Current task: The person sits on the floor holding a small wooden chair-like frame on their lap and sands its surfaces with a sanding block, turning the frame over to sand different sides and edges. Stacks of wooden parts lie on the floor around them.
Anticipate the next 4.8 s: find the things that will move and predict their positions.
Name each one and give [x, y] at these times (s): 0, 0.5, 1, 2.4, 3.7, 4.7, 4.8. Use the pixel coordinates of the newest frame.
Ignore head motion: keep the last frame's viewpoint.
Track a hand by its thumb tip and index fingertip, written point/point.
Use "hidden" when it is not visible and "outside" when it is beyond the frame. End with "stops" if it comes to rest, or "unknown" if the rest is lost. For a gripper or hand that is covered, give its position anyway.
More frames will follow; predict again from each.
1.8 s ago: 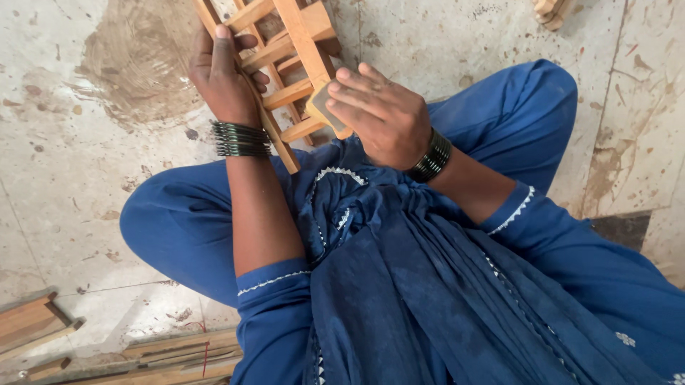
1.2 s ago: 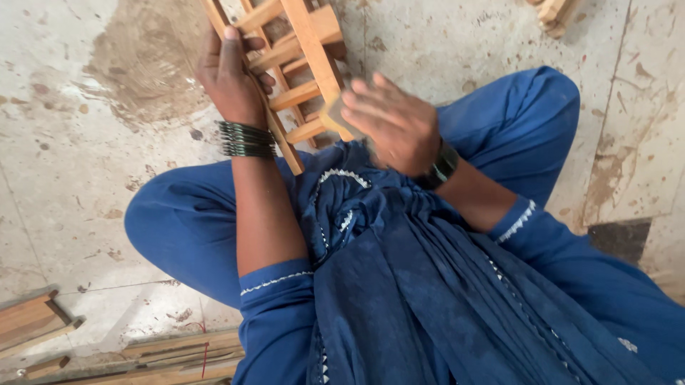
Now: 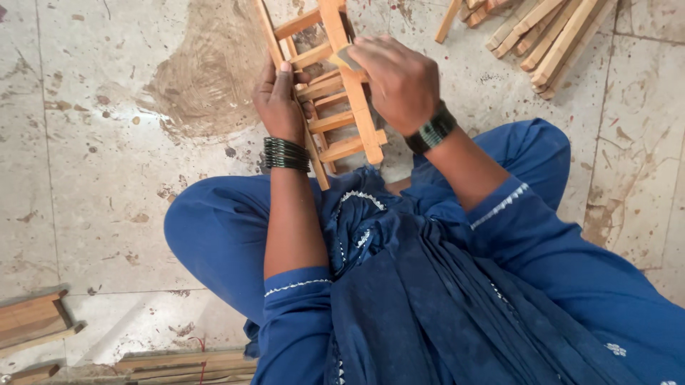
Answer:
small wooden cart frame with rails and long pole: [324, 86] [323, 86] [328, 97] [337, 74] [339, 88] [343, 94] [349, 96]
gray and yellow sanding pad: [348, 59] [350, 91] hidden [321, 87] [347, 110] [353, 153] [357, 163]
left hand: [283, 62]/[277, 42] [284, 60]/[277, 38] [238, 77]/[283, 40] [289, 66]/[279, 37] [286, 68]/[275, 42] [300, 65]/[280, 41] [308, 65]/[292, 41]
right hand: [371, 60]/[355, 47] [365, 84]/[348, 77] unknown

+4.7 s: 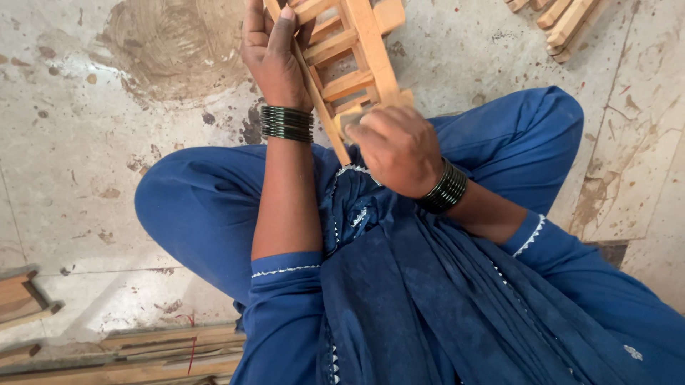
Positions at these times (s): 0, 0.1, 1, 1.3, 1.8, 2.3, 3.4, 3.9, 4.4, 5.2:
small wooden cart frame with rails and long pole: [337, 51] [344, 54] [379, 69] [383, 66] [382, 78] [392, 84] [391, 80] [401, 80] [405, 80] [406, 85]
gray and yellow sanding pad: [349, 123] [354, 134] [401, 62] [419, 33] [394, 31] outside [424, 95] [421, 93] [429, 88] [424, 65]
left hand: [287, 14]/outside [296, 14]/outside [355, 30]/outside [380, 50]/[369, 8] [385, 64]/[382, 27] [380, 69]/[375, 21] [370, 57]/[366, 15] [393, 74]/[391, 16] [395, 76]/[394, 26] [399, 71]/[394, 31]
right hand: [361, 137]/[351, 129] [364, 142]/[356, 135] [440, 27]/[436, 11] [420, 55]/[412, 41] [421, 48]/[398, 19] [458, 23]/outside [419, 112]/[418, 103] [438, 97]/[437, 88] [437, 101]/[437, 88] [441, 70]/[445, 66]

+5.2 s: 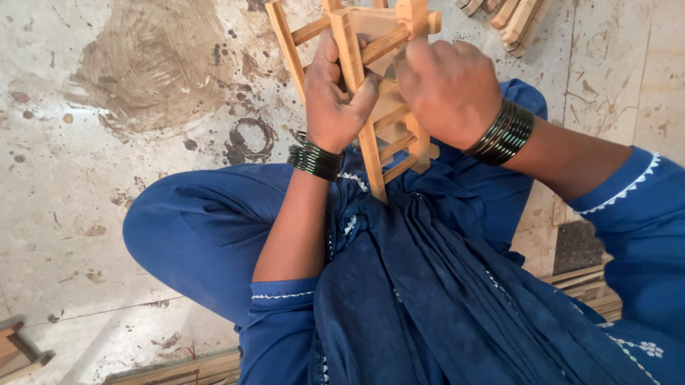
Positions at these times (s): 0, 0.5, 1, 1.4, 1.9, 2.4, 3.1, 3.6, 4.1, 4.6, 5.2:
small wooden cart frame with rails and long pole: [378, 91] [374, 95] [372, 95] [372, 94] [370, 93] [365, 87] [343, 89] [317, 88] [322, 99] [288, 84] [286, 89]
gray and yellow sanding pad: [392, 71] [374, 70] [380, 62] [385, 84] [383, 96] [382, 128] [377, 136] [411, 114] [428, 94] [364, 68] [374, 70]
left hand: [370, 79]/[360, 42] [354, 77]/[348, 42] [350, 74]/[344, 41] [351, 72]/[343, 38] [355, 69]/[347, 39] [345, 61]/[333, 44] [300, 45]/[283, 31] [280, 50]/[242, 14] [266, 80]/[258, 48] [239, 63]/[246, 62] [227, 71]/[224, 57]
right hand: [409, 74]/[412, 69] [400, 73]/[390, 68] [401, 67]/[398, 63] [418, 81]/[403, 81] [402, 110]/[396, 108] [406, 129]/[395, 120] [394, 147]/[375, 136] [415, 128]/[408, 117] [428, 108]/[427, 95] [368, 86]/[359, 79] [363, 79]/[359, 79]

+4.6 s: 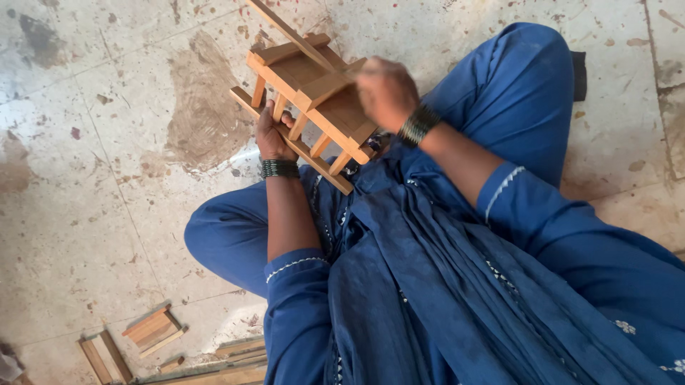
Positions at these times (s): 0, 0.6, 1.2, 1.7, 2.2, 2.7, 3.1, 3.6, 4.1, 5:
small wooden cart frame with rails and long pole: [310, 104] [313, 108] [315, 107] [313, 93] [325, 108] [356, 123] [370, 129] [367, 133] [366, 134] [366, 124]
gray and yellow sanding pad: [353, 71] [370, 68] [379, 62] [387, 43] [396, 24] [425, 30] [449, 66] [455, 38] [440, 35] [343, 136]
left hand: [267, 101]/[274, 98] [262, 109]/[260, 99] [256, 105]/[249, 99] [225, 120]/[226, 89] [265, 142]/[248, 101] [312, 150]/[301, 109] [325, 151]/[317, 111] [320, 146]/[320, 134] [323, 150]/[316, 107] [327, 147]/[326, 120]
right hand: [362, 85]/[352, 81] [362, 79]/[358, 80] [376, 67]/[368, 64] [387, 51]/[380, 44] [406, 37]/[394, 34] [439, 28]/[435, 36] [453, 69]/[447, 56] [453, 60]/[451, 60] [433, 59]/[421, 35] [361, 163]/[346, 151]

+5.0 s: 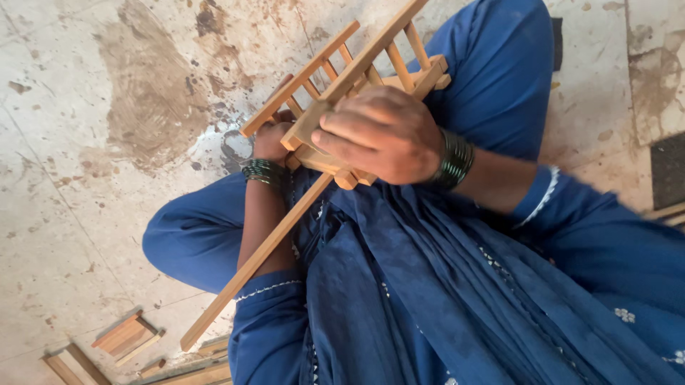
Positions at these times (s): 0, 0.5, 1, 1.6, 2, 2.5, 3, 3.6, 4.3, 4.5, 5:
small wooden cart frame with rails and long pole: [337, 102] [349, 103] [352, 108] [344, 113] [344, 112] [345, 112] [347, 113] [353, 110] [354, 108] stops
gray and yellow sanding pad: [314, 128] [352, 157] [382, 135] [400, 43] [441, 57] [401, 66] [406, 81] [457, 43] [435, 42] [422, 23] [433, 50]
left hand: [297, 128]/[292, 99] [300, 127]/[303, 105] [301, 127]/[296, 87] [298, 127]/[289, 81] [299, 127]/[288, 81] [301, 128]/[286, 82] [296, 128]/[302, 110] [294, 128]/[306, 111] stops
right hand: [336, 156]/[318, 145] [361, 166]/[357, 151] [394, 140]/[377, 135] [410, 67]/[398, 64] [441, 66]/[435, 53] [408, 69]/[407, 54] [403, 73]/[411, 56] [451, 52]/[452, 42] [427, 50]/[433, 37] [415, 32]/[419, 20] [437, 55]/[436, 38]

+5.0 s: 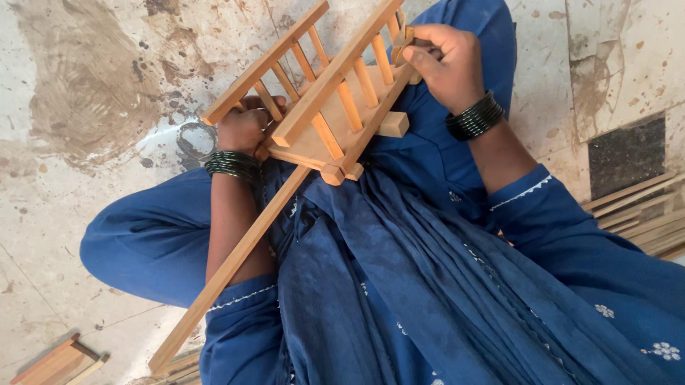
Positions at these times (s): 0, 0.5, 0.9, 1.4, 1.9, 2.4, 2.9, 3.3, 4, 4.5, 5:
gray and yellow sanding pad: [404, 45] [402, 30] [426, 31] [357, 70] [338, 92] [317, 160] [390, 100] [386, 103] [393, 99] [399, 76] [407, 66]
right hand: [408, 50]/[406, 33] [391, 49]/[399, 32] [433, 31]/[429, 6] [362, 94]/[357, 86] [348, 119]/[332, 111] [342, 170]/[331, 176] [407, 91]/[391, 89] [400, 97]/[387, 93] [409, 90]/[392, 95] [416, 70]/[406, 82] [415, 62]/[403, 74]

